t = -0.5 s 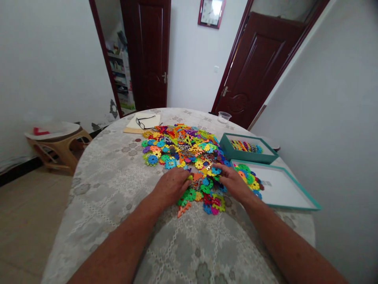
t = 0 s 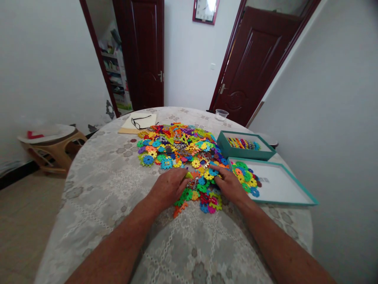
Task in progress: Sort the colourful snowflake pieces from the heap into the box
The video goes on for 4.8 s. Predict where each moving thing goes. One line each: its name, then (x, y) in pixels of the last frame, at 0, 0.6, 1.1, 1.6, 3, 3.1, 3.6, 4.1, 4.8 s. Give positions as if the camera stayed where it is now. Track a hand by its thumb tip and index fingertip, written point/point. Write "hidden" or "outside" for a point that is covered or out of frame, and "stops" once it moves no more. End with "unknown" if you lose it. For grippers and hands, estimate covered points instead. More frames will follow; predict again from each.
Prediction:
lime green snowflake piece: (189, 175) (191, 177) (199, 188) (187, 172) (181, 172) (182, 172) (182, 171) (182, 175) (191, 182)
lime green ring piece: hidden hidden hidden hidden (216, 174) (213, 175) (214, 174) (211, 178) (202, 184)
blue snowflake piece: (214, 171) (221, 168) (211, 178) (216, 171) hidden hidden hidden hidden hidden
left hand: (189, 180)/(188, 180) (192, 181)/(188, 185) (199, 192)/(198, 196) (189, 177)/(189, 171) (184, 175)/(189, 167) (184, 175)/(188, 167) (186, 173)/(186, 170) (188, 170)/(187, 170) (202, 192)/(201, 174)
right hand: (217, 178)/(209, 167) (219, 177)/(219, 163) (211, 187)/(206, 174) (220, 175)/(213, 166) (221, 174)/(215, 167) (216, 174)/(211, 169) (219, 173)/(216, 171) (207, 178)/(209, 177) (197, 188)/(197, 185)

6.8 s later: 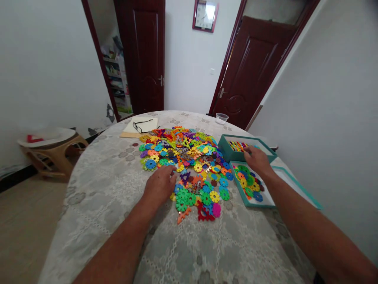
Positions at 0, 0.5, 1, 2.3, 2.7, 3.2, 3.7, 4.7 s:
bunch of red and purple snowflake pieces: (205, 211) (205, 211) (205, 211) (207, 188) (209, 192) (210, 199) (234, 186) hidden
left hand: (176, 176)/(178, 172) (183, 200)/(186, 181) (180, 200)/(184, 192) (198, 184)/(201, 179) (203, 193)/(208, 184) (204, 203)/(207, 189) (197, 191)/(198, 185) (191, 190)/(194, 182)
right hand: (246, 153)/(243, 151) (203, 191)/(197, 178) (211, 183)/(206, 176) (209, 194)/(205, 193) (208, 202)/(202, 193) (204, 202)/(201, 201) (226, 171)/(222, 178) (235, 127)/(236, 125)

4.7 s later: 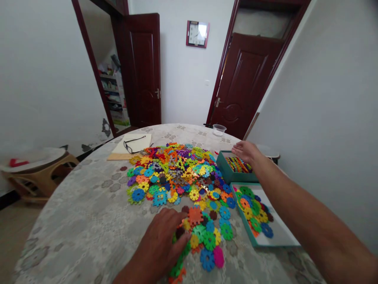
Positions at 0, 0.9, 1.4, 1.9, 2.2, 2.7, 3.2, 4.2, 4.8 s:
bunch of orange snowflake pieces: (195, 215) (195, 215) (197, 208) (202, 208) (202, 210) (201, 212) (205, 216) (203, 209) (201, 212)
magenta snowflake piece: (219, 256) (219, 255) (223, 258) (227, 262) stops
left hand: (186, 234)/(190, 220) outside/(190, 236) (182, 241)/(191, 229) (173, 227)/(181, 222) (178, 228)/(184, 219) (180, 228)/(186, 224) (183, 250)/(193, 229) (181, 225)/(178, 235) (177, 223)/(180, 209)
right hand: (234, 144)/(235, 141) (218, 265)/(206, 233) (201, 225)/(196, 210) (219, 224)/(207, 212) (204, 243)/(198, 224) (207, 232)/(203, 227) (214, 218)/(212, 224) (209, 204)/(204, 201) (202, 214)/(200, 204)

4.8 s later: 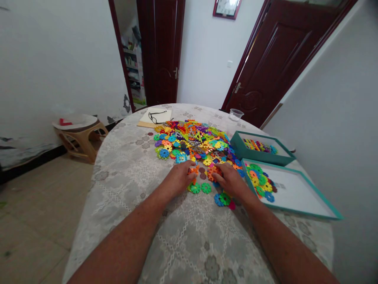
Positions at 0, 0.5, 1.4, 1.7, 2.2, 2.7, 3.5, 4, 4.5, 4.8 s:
bunch of orange snowflake pieces: (213, 173) (215, 171) (265, 144) (256, 144) stops
bunch of red, orange and yellow snowflake pieces: hidden hidden hidden hidden (203, 171) (204, 172) (198, 152) (207, 146) (206, 149) (205, 151)
left hand: (195, 174)/(197, 166) (190, 167)/(193, 166) (184, 163)/(188, 159) (185, 162)/(186, 153) (186, 159)/(187, 160) (182, 168)/(181, 163) (188, 175)/(185, 173) (187, 174)/(185, 170) stops
right hand: (214, 173)/(213, 167) (218, 170)/(216, 168) (270, 142)/(268, 139) (242, 154)/(238, 152) (204, 172)/(201, 170) (210, 175)/(209, 174) (202, 152)/(201, 150) (206, 147)/(206, 148) unknown

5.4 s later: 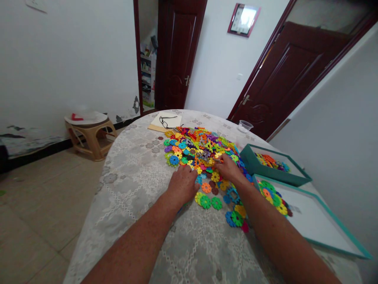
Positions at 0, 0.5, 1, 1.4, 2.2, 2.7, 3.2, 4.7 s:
bunch of red, orange and yellow snowflake pieces: (219, 160) (206, 158) (211, 155) (207, 157) (200, 156) (217, 161) (240, 156) (212, 173)
left hand: (197, 185)/(195, 180) (197, 185)/(195, 180) (197, 185)/(196, 180) (197, 185)/(196, 180) (197, 184)/(195, 180) (196, 184)/(196, 180) (195, 179)/(199, 170) (211, 180)/(209, 173)
right hand: (217, 164)/(217, 162) (204, 160)/(207, 158) (210, 158)/(210, 156) (205, 159)/(205, 157) (200, 163)/(200, 157) (214, 166)/(215, 164) (234, 161)/(236, 160) (217, 174)/(216, 170)

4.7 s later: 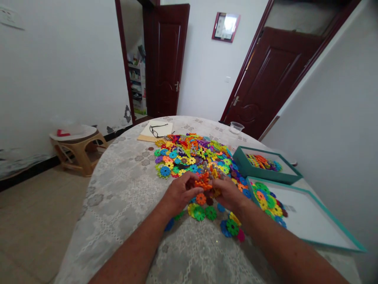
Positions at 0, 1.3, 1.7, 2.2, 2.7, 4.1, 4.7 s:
bunch of red, orange and yellow snowflake pieces: (204, 181) (242, 140) (234, 145) stops
magenta snowflake piece: (240, 235) (240, 235) (240, 235) (240, 235) (235, 229) (228, 221) (228, 216)
left hand: (203, 190)/(200, 184) (200, 204)/(198, 199) (194, 195)/(194, 191) (189, 190)/(187, 185) (177, 228)/(177, 212) (207, 215)/(209, 198) (206, 216)/(208, 201)
right hand: (208, 184)/(207, 179) (243, 127)/(243, 130) (237, 140)/(238, 137) (241, 238)/(242, 211) (231, 232)/(227, 211) (230, 215)/(226, 209) (232, 220)/(229, 218)

